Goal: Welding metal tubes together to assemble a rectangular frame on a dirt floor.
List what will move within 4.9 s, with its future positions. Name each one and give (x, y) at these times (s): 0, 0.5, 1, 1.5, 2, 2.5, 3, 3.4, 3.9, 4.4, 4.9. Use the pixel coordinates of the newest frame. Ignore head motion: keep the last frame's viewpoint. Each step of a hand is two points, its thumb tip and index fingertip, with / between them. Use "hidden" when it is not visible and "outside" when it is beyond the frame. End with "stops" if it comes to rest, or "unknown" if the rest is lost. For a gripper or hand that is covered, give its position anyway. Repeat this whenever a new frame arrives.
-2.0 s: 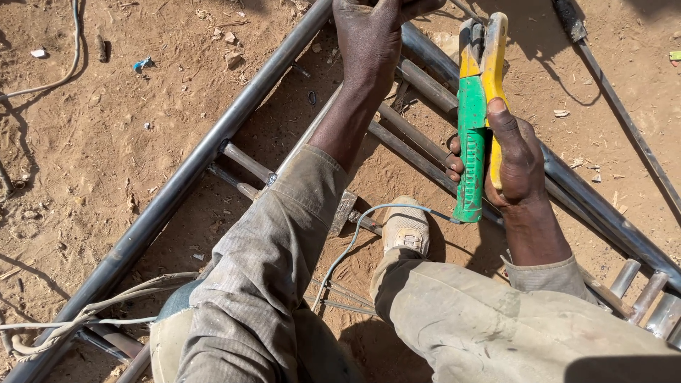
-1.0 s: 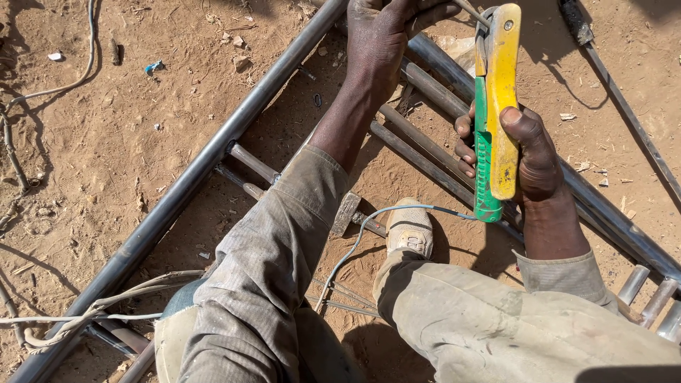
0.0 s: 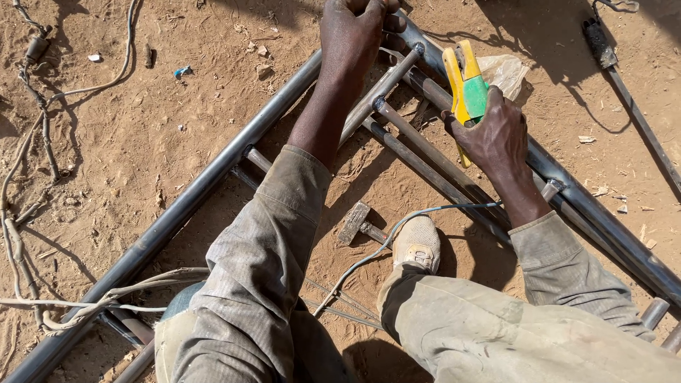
green and yellow electrode holder: (470, 96) (459, 110) (481, 134) (474, 131) (483, 123) (480, 123) (466, 105) (461, 107) (468, 109) (460, 108) (472, 110)
short welding electrode: (427, 56) (427, 62) (434, 28) (436, 28) (448, 30) (422, 25) (435, 51) (433, 51) (443, 52) (436, 51) (448, 54)
left hand: (385, 4)/(400, 9) (393, 1)/(405, 21) (429, 35)/(426, 65) (458, 36)/(456, 54) (465, 36)/(467, 39) (430, 20)/(436, 33) (398, 62)/(406, 74) (394, 55)/(405, 67) (391, 49)/(401, 65) (393, 49)/(399, 67) (340, 134)/(332, 134)
right hand: (450, 116)/(490, 94) (479, 130)/(482, 106) (490, 115)/(467, 114) (463, 130)/(466, 148) (471, 111)/(471, 123) (527, 131)/(458, 149) (461, 128)/(475, 123) (456, 130)/(470, 120) (463, 131)/(474, 130) (454, 133)/(470, 120) (453, 138)/(472, 122)

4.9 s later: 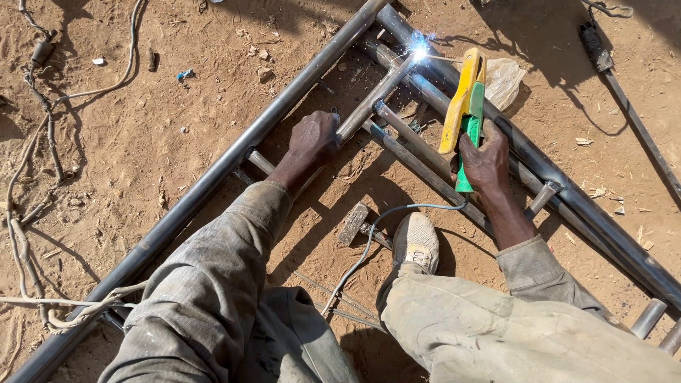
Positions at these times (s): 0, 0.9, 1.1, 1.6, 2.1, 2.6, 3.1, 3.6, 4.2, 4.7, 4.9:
green and yellow electrode holder: (468, 113) (462, 116) (457, 117) (459, 114) (456, 112) (430, 56) (411, 48) (414, 51) (424, 68) (440, 58) (438, 60)
short welding electrode: (445, 59) (439, 57) (434, 60) (438, 54) (435, 56) (394, 6) (380, 1) (382, 7) hidden hidden hidden
left hand: (339, 136)/(331, 137) (332, 151)/(326, 149) (334, 151)/(325, 147) (332, 150)/(325, 145) (326, 139)/(324, 140) (290, 110)/(291, 110) (277, 108)/(279, 110) (253, 114)/(259, 117) (339, 239)/(335, 227) (317, 278)/(312, 289) (315, 275)/(308, 282)
right hand: (450, 140)/(469, 125) (466, 137)/(473, 130) (452, 139)/(461, 133) (464, 132)/(470, 132) (456, 132)/(463, 132) (428, 80)/(436, 64) (416, 73)/(425, 52) (410, 69)/(418, 67) (418, 72)/(429, 63) (435, 75)/(439, 69) (434, 76)/(443, 68)

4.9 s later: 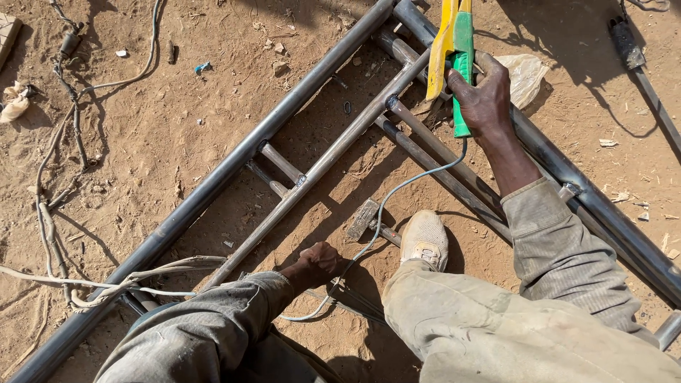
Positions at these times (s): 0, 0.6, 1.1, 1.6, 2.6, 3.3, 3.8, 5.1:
green and yellow electrode holder: (454, 51) (445, 31) (463, 24) (463, 29) (455, 26) (454, 29) (451, 27) (452, 23)
long welding rod: (356, 299) (283, 54) (370, 16) (367, 18) stops
left hand: (322, 264)/(316, 270) (225, 92)/(249, 70) (319, 68)/(331, 49) stops
right hand: (449, 67)/(459, 59) (442, 50)/(464, 35) (457, 49)/(480, 34) (466, 50)/(471, 47) (454, 46)/(460, 42) (461, 49)/(466, 46) (460, 47)/(464, 43) (457, 44)/(463, 44)

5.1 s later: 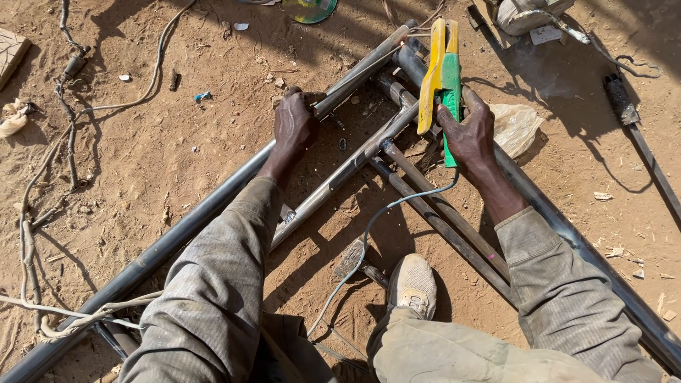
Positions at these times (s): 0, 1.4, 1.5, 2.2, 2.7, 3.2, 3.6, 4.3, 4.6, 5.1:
short welding electrode: (419, 35) (419, 43) (420, 36) (413, 40) (415, 40) (414, 42) (409, 43) stops
right hand: (448, 104)/(454, 104) (441, 107)/(446, 102) (444, 105)/(450, 101) (436, 105)/(441, 102) (439, 105)/(446, 98) (438, 108)/(443, 105) (430, 106)/(437, 106) (435, 110)/(440, 106) (438, 105)/(444, 101) (431, 105)/(436, 104)

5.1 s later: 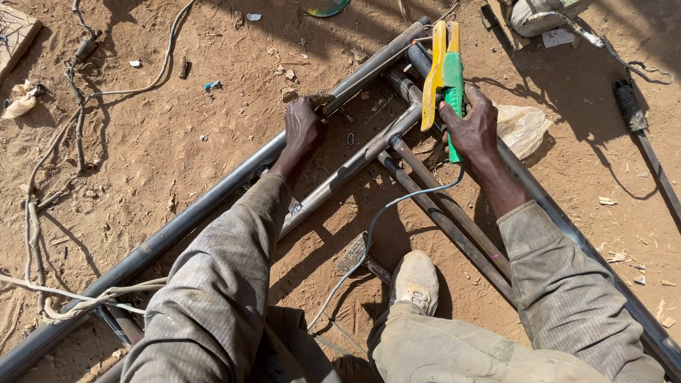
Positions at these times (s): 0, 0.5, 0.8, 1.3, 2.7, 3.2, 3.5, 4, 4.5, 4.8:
green and yellow electrode holder: (446, 83) (444, 82) (446, 83) (445, 84) (448, 82) (484, 109) (523, 138) (587, 190) (621, 228) (612, 264)
short welding electrode: (424, 38) (423, 38) (423, 36) (422, 39) (424, 36) (462, 52) (505, 70) (580, 95) (621, 127) (612, 151)
long welding rod: (366, 74) (366, 78) (366, 76) (367, 76) (364, 76) (362, 64) (335, 26) (423, 32) (427, 43) (428, 124)
left hand: (323, 110)/(331, 101) (323, 118)/(329, 105) (323, 118)/(329, 105) (324, 120)/(330, 106) (323, 113)/(330, 102) (313, 84)/(322, 79) (302, 64)/(314, 61) (377, 80)/(377, 92) (404, 98)/(406, 114) (391, 155)/(390, 163)
right hand: (443, 101)/(448, 100) (441, 102)/(447, 99) (449, 101)/(454, 100) (442, 104)/(446, 102) (448, 101)/(454, 95) (475, 129)/(480, 125) (509, 160)/(509, 159) (558, 207)/(559, 203) (593, 257)/(591, 249) (594, 275)/(590, 270)

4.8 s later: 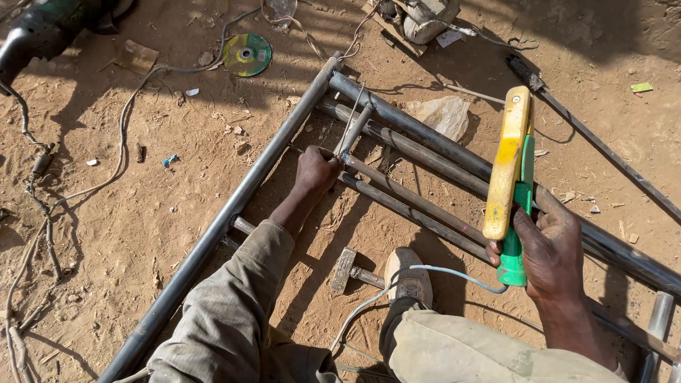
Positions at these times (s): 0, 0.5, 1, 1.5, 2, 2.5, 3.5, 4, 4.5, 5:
green and yellow electrode holder: (513, 179) (498, 171) (503, 171) (500, 180) (509, 186) (497, 170) (511, 178) (508, 175) (536, 171) (441, 154)
short welding electrode: (476, 94) (464, 92) (469, 92) (468, 93) (474, 101) (459, 83) (470, 90) (468, 90) (497, 76) (397, 87)
long welding rod: (350, 122) (371, 67) (340, 49) (355, 133) (366, 79) (368, 58) (373, 144) (392, 107) (372, 124) (288, 93)
left hand: (330, 158)/(330, 165) (348, 134)/(351, 151) (334, 105)/(344, 132) (352, 188)/(355, 196) (361, 135)/(362, 163) (363, 134)/(364, 161) (341, 196)/(341, 202) (367, 158)/(369, 170) (344, 173)/(344, 181) (269, 152)/(273, 155)
right hand: (502, 192)/(502, 190) (489, 205)/(490, 202) (495, 198)/(492, 197) (500, 201)/(498, 204) (504, 207)/(503, 211) (506, 200)/(502, 198) (505, 199)/(498, 200) (505, 202)/(503, 208) (524, 202)/(518, 203) (439, 175)/(439, 167)

